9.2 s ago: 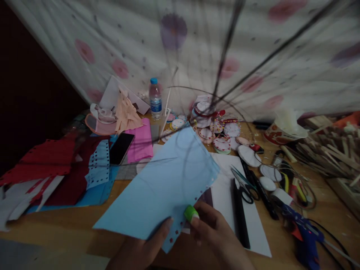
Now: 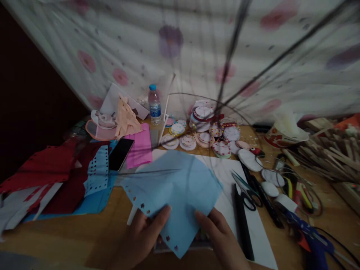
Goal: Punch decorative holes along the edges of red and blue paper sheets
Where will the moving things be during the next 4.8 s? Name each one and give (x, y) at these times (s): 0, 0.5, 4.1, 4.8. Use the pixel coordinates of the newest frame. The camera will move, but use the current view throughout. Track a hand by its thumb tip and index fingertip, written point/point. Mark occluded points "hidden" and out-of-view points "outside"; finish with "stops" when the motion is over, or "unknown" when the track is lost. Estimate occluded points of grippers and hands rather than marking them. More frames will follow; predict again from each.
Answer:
light blue paper sheet: (175, 195) (159, 181) (156, 195) (153, 193)
small green craft punch: hidden (209, 207) (189, 225) (193, 221)
left hand: (169, 203)/(164, 204) (164, 212)/(155, 232) (204, 239)/(202, 238) (162, 208)/(161, 199)
right hand: (196, 207)/(194, 218) (207, 206)/(201, 196) (187, 230)/(179, 218) (188, 230)/(183, 214)

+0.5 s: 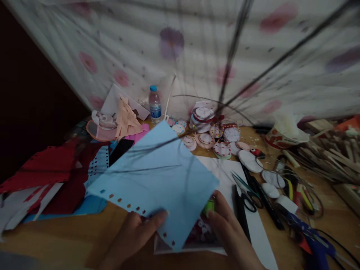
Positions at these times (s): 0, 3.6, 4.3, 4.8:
light blue paper sheet: (159, 181) (156, 195) (153, 194) (146, 189)
small green craft punch: (209, 208) (189, 226) (193, 222) (199, 216)
left hand: (164, 212)/(155, 233) (204, 240)/(202, 239) (162, 209)/(161, 199) unknown
right hand: (207, 207)/(201, 197) (187, 231)/(179, 219) (188, 232)/(182, 215) (192, 214)/(190, 214)

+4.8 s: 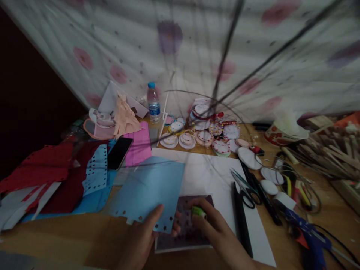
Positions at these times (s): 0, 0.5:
light blue paper sheet: (145, 188) (137, 183)
right hand: (191, 212)/(188, 212) (187, 211)/(181, 216)

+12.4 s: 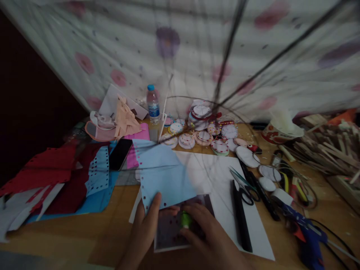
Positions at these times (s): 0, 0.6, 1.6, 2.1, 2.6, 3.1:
small green craft punch: (186, 221) (186, 220) (185, 219) (188, 215) stops
left hand: (163, 191)/(163, 201) (170, 200)/(168, 213) (170, 203)/(167, 224) (173, 205)/(169, 226) (179, 216)/(180, 229) (182, 215)/(182, 237)
right hand: (185, 231)/(179, 212) (189, 222)/(184, 219) (188, 215)/(182, 215) (191, 213)/(186, 213) unknown

